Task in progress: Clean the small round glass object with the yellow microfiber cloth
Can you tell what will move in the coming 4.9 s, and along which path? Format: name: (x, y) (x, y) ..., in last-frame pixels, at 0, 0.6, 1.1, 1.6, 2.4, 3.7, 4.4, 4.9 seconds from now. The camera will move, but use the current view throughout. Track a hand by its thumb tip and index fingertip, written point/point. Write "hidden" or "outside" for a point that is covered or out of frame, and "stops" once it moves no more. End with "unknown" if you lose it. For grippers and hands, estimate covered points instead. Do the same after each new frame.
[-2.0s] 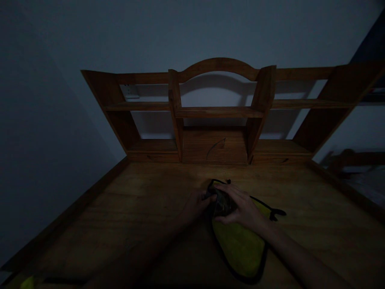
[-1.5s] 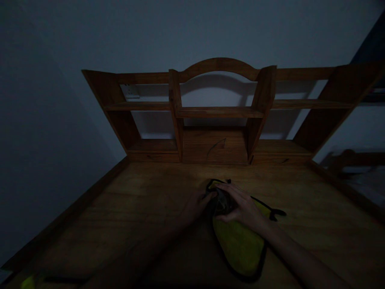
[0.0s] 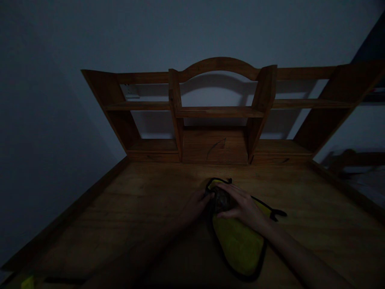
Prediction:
left hand: (214, 194)/(217, 193) (211, 186)/(217, 187) (211, 188)/(216, 187) (214, 194)/(217, 187) (216, 195)/(217, 188) (215, 198)/(216, 190) (213, 194)/(217, 196) (214, 193)/(215, 189)
right hand: (220, 216)/(219, 185) (221, 201)/(221, 179) (223, 200)/(221, 180) (221, 200)/(220, 180) (220, 206)/(219, 184) (220, 212)/(217, 183) (221, 218)/(217, 186) (217, 213)/(215, 183)

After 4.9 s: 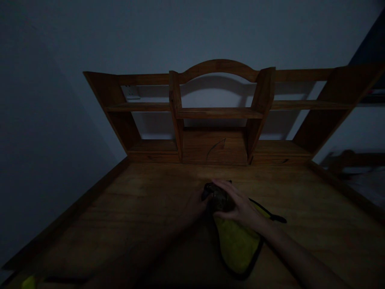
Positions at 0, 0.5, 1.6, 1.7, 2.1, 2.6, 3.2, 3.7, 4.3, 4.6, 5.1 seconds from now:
small round glass object: (223, 200) (224, 201) (223, 195) (224, 194) (224, 198) (225, 200) (225, 198) (221, 195) (225, 190) (225, 190) (224, 196)
yellow microfiber cloth with dark trim: (236, 234) (238, 238) (231, 223) (231, 223) (235, 227) (235, 234) (232, 233) (238, 233) (242, 234) (241, 233) (237, 234)
right hand: (217, 213)/(215, 183) (218, 217)/(216, 185) (220, 210)/(220, 181) (220, 209)/(220, 180) (221, 213)/(217, 184) (219, 216)/(216, 186) (218, 211)/(216, 185) (219, 200)/(217, 181) (224, 197)/(221, 181) (224, 195)/(220, 183) (218, 207)/(217, 181)

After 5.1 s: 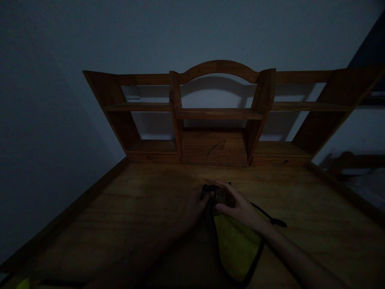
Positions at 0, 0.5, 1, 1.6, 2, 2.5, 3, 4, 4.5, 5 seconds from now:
yellow microfiber cloth with dark trim: (237, 236) (235, 230) (235, 228) (236, 225) (233, 222) (229, 218) (235, 229) (230, 221) stops
left hand: (214, 193)/(215, 195) (209, 185)/(215, 185) (215, 192)/(220, 188) (211, 194)/(218, 189) (213, 200)/(216, 191) (213, 197)/(216, 191) (218, 208)/(222, 197) (216, 205)/(219, 189) (217, 210)/(222, 189) (218, 207)/(222, 190)
right hand: (217, 208)/(217, 182) (217, 210)/(220, 182) (220, 205)/(225, 178) (219, 209)/(224, 178) (219, 209)/(225, 179) (220, 205)/(231, 177) (219, 210)/(229, 180) (219, 207)/(226, 178) stops

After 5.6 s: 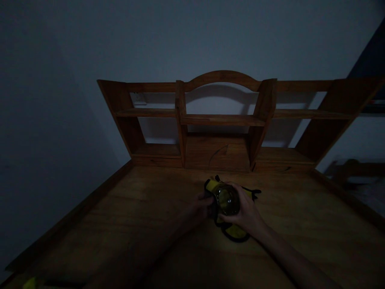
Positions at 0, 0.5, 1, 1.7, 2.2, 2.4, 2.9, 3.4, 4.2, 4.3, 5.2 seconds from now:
small round glass object: (228, 200) (228, 203) (228, 202) (229, 202) (228, 203) (228, 204) (228, 204) (228, 205) (227, 201) (227, 201) (223, 207)
yellow microfiber cloth with dark trim: (230, 221) (235, 227) (234, 226) (233, 225) (235, 227) (235, 227) (235, 228) (236, 231) (228, 224) (227, 223) (215, 216)

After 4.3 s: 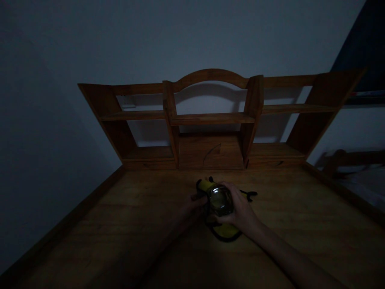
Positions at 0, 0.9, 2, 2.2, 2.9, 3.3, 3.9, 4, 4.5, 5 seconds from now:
yellow microfiber cloth with dark trim: (221, 223) (210, 216) (214, 223) (213, 223) (213, 225) (212, 223) (211, 228) (211, 228) (213, 226) (215, 223)
left hand: (208, 199)/(212, 192) (208, 197)/(207, 197) (208, 200)/(208, 187) (207, 199)/(209, 189) (206, 198)/(205, 189) (205, 195)/(207, 188) (207, 197)/(205, 195) (206, 197)/(204, 195) unknown
right hand: (215, 215)/(220, 186) (214, 219)/(215, 189) (214, 219)/(215, 189) (213, 219)/(214, 191) (214, 219)/(213, 190) (215, 216)/(215, 189) (213, 222)/(213, 192) (213, 221)/(213, 191) (217, 212)/(220, 185) (217, 210)/(221, 186)

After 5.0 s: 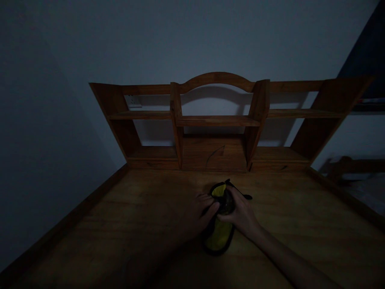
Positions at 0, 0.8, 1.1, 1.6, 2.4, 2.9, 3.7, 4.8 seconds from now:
small round glass object: (226, 202) (225, 199) (225, 200) (226, 204) (228, 197) (229, 198) (227, 198) (232, 195)
yellow microfiber cloth with dark trim: (218, 225) (215, 219) (212, 215) (215, 221) (219, 220) (219, 221) (221, 222) (221, 219)
left hand: (218, 204)/(219, 212) (198, 185)/(205, 186) (208, 194)/(201, 177) (216, 203)/(207, 190) (217, 210)/(225, 206) (214, 210)/(225, 206) (218, 213)/(223, 207) (221, 210)/(222, 200)
right hand: (220, 212)/(225, 188) (217, 211)/(224, 186) (218, 212)/(223, 187) (220, 215)/(223, 188) (224, 208)/(228, 183) (223, 209)/(227, 185) (224, 206)/(226, 185) (226, 206)/(225, 186)

